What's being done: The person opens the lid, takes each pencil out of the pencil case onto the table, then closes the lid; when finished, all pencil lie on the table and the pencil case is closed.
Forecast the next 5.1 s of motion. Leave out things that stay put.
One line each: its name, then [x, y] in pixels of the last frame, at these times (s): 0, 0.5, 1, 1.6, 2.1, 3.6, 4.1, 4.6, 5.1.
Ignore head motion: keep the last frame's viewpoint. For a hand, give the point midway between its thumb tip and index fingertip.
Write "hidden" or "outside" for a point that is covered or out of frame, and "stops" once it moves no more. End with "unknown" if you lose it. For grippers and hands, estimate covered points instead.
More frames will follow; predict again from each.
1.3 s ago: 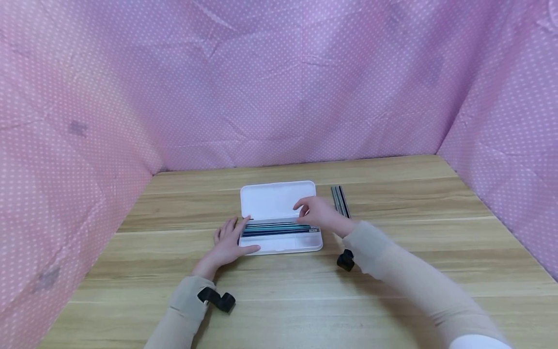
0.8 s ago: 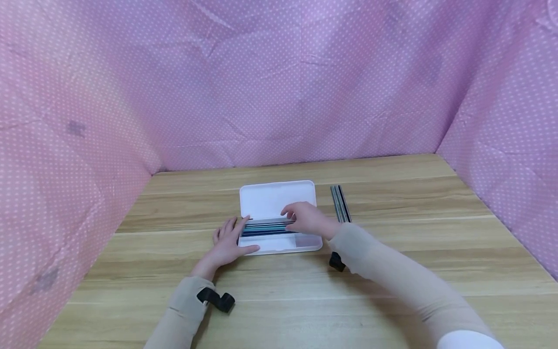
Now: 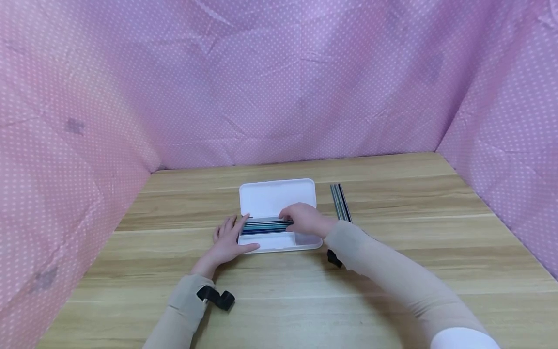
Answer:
teal striped pencil: hidden [280, 226] [280, 226] [280, 223] [282, 215] [327, 200] [350, 202] [359, 209] [358, 213]
right hand: [280, 226] [281, 227] [281, 228] [280, 227] [281, 221] [331, 206] [350, 206] [357, 213] [356, 216]

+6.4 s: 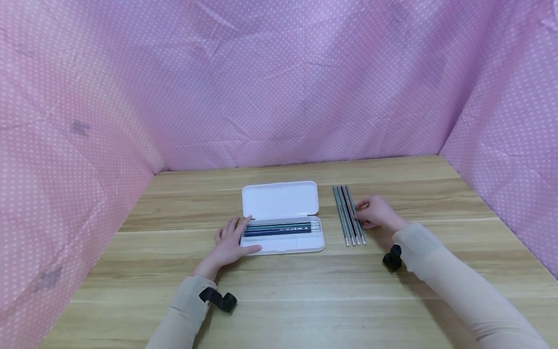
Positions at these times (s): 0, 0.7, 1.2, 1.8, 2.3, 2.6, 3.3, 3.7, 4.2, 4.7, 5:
right hand: [355, 215] [354, 210] [340, 212] [308, 218] [285, 225] [284, 225] [284, 231] [284, 230] [282, 230] [283, 227] [285, 225]

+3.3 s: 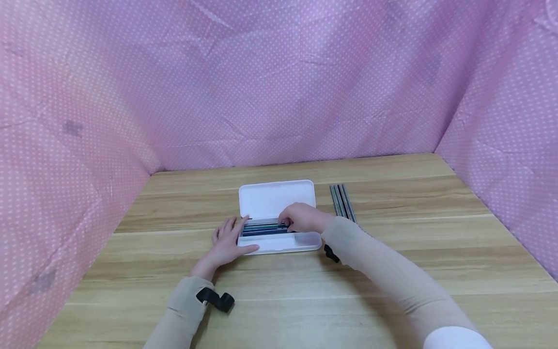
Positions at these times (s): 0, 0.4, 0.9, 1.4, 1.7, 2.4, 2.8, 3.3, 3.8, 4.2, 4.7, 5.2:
dark blue striped pencil: [279, 226] [279, 226] [279, 225] [278, 224] [279, 220] [301, 215] [327, 210] [344, 211] [361, 209] [369, 213] [364, 215] [361, 213]
right hand: [280, 230] [280, 230] [279, 229] [280, 227] [281, 225] [305, 221] [329, 214] [345, 214] [361, 211] [367, 215] [363, 216] [360, 215]

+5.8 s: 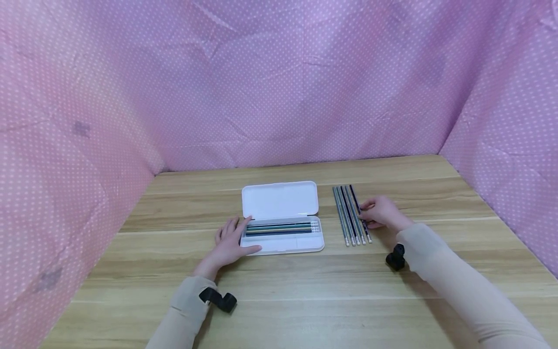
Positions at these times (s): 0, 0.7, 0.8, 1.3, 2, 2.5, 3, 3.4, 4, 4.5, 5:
right hand: [360, 215] [359, 217] [359, 218] [358, 212] [334, 213] [306, 219] [287, 224] [283, 229] stops

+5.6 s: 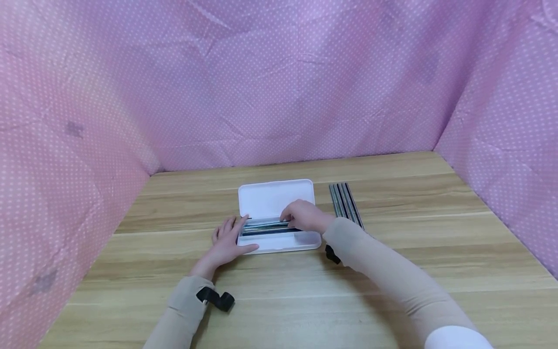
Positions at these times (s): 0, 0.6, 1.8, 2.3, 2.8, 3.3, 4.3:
light blue striped pencil: [279, 223] [284, 213] [332, 198] [356, 200] [366, 206] [366, 210] [361, 211]
right hand: [282, 225] [285, 218] [331, 200] [354, 199] [363, 203] [363, 208] [360, 210]

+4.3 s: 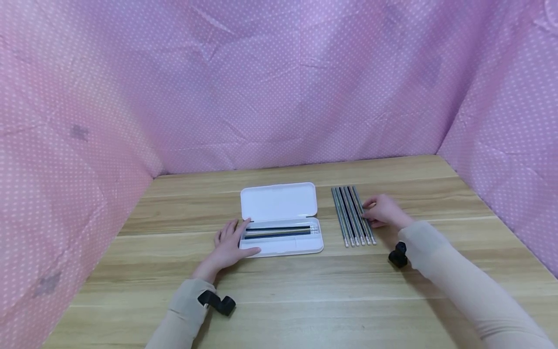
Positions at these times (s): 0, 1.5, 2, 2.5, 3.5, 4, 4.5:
right hand: [363, 214] [357, 212] [333, 213] [297, 221] [286, 230] stops

